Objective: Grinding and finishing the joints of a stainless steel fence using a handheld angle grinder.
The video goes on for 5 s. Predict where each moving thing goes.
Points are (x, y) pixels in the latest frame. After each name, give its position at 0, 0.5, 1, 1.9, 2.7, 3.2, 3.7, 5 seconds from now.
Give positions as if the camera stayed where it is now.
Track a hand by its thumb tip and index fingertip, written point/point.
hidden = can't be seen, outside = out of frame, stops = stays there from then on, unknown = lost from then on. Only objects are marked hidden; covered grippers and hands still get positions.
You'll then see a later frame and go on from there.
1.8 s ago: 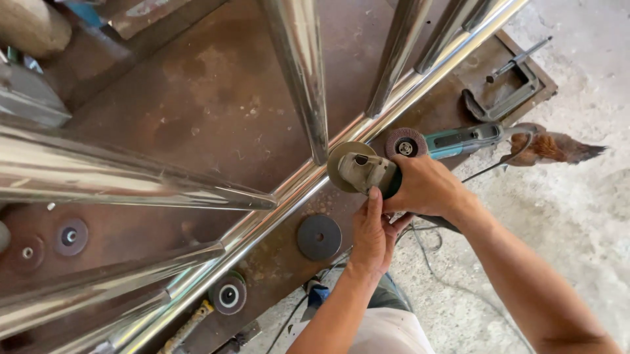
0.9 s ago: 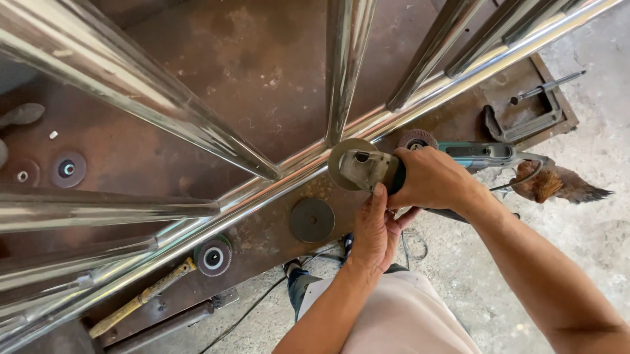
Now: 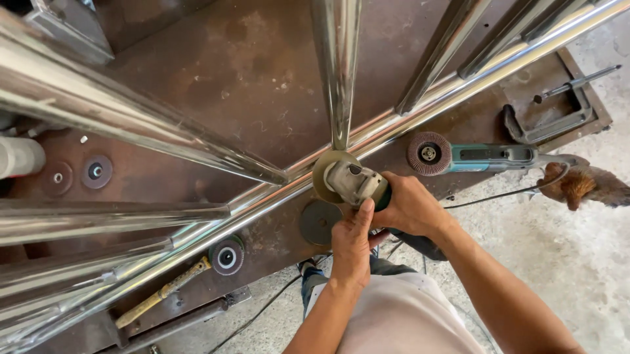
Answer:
teal and black angle grinder with sanding disc: (376, 194) (365, 198) (374, 202) (365, 200) (377, 203) (381, 195) (386, 191) (396, 175)
left hand: (371, 199)/(376, 207) (357, 204)/(355, 206) (366, 210)/(373, 215) (357, 205)/(363, 216) (370, 209)/(371, 228) (372, 202)/(384, 206) (377, 197)/(388, 199) (384, 182)/(403, 187)
right hand: (360, 224)/(374, 192) (343, 224)/(362, 200) (360, 227)/(371, 203) (349, 223)/(357, 199) (359, 224)/(364, 202) (370, 219)/(383, 199) (370, 218)/(391, 189) (378, 207)/(396, 174)

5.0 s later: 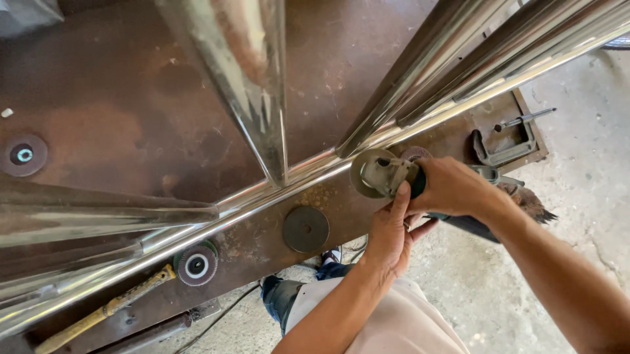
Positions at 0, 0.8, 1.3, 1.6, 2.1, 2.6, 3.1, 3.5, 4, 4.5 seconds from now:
teal and black angle grinder with sanding disc: (413, 181) (424, 216) (415, 217) (412, 216) (409, 223) (397, 233) (388, 236) (377, 235) (372, 236) (396, 250)
left hand: (404, 188)/(417, 193) (441, 279)/(426, 277) (422, 227)/(389, 215) (416, 226)/(386, 215) (416, 232)/(386, 219) (406, 238)/(373, 223) (396, 244)/(366, 229) (390, 249)/(361, 230) (381, 258)/(350, 241) (380, 260)/(382, 275)
right hand: (400, 212)/(412, 181) (414, 230)/(411, 217) (406, 209)/(402, 215) (406, 208)/(403, 215) (401, 214)/(398, 220) (395, 220)/(390, 226) (389, 225)/(381, 232) (378, 222)/(369, 229) (376, 225)/(362, 232) (387, 249)/(391, 241)

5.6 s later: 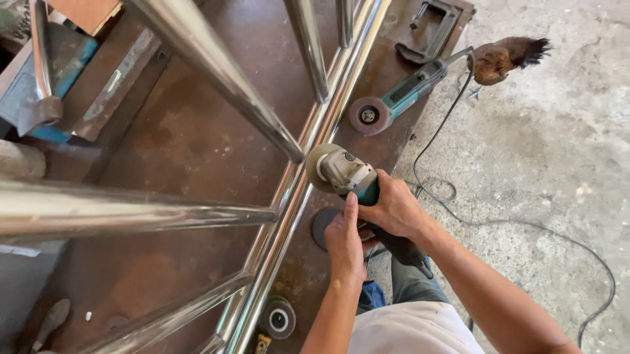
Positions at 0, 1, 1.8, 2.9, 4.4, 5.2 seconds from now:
teal and black angle grinder with sanding disc: (366, 191) (388, 164) (386, 150) (391, 152) (385, 135) (399, 126)
left hand: (355, 198)/(363, 206) (379, 173)/(397, 181) (381, 152)/(393, 165) (386, 150)/(384, 171) (374, 146)/(389, 150) (388, 136)/(400, 139)
right hand: (347, 210)/(375, 191) (383, 184)/(390, 165) (381, 171)/(378, 152) (380, 172)/(383, 156) (378, 157)/(390, 136) (389, 154)/(400, 124)

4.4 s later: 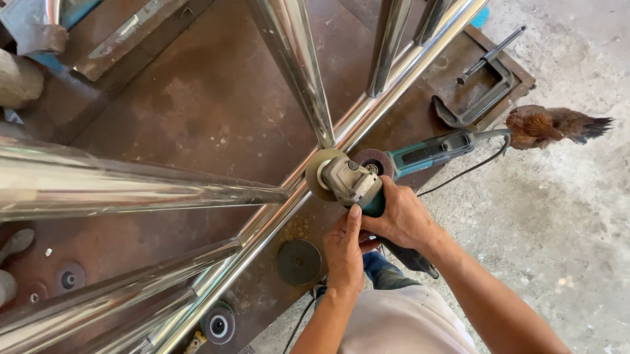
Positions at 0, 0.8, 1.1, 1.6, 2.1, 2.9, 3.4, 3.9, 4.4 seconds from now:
teal and black angle grinder with sanding disc: (371, 199) (390, 193) (388, 190) (377, 181) (375, 174) (390, 166) (392, 170) (391, 177) (384, 189)
left hand: (355, 211)/(370, 214) (373, 202)/(386, 205) (371, 201)/(387, 204) (359, 195)/(386, 191) (356, 188)/(389, 180) (370, 181)/(402, 171) (369, 187)/(401, 177) (371, 193)/(399, 187) (366, 203)/(391, 207)
right hand: (357, 219)/(377, 198) (369, 218)/(392, 189) (370, 215)/(395, 187) (365, 206)/(387, 174) (374, 198)/(391, 166) (378, 195)/(407, 156) (379, 201)/(407, 165) (377, 208)/(404, 173) (371, 212)/(377, 178)

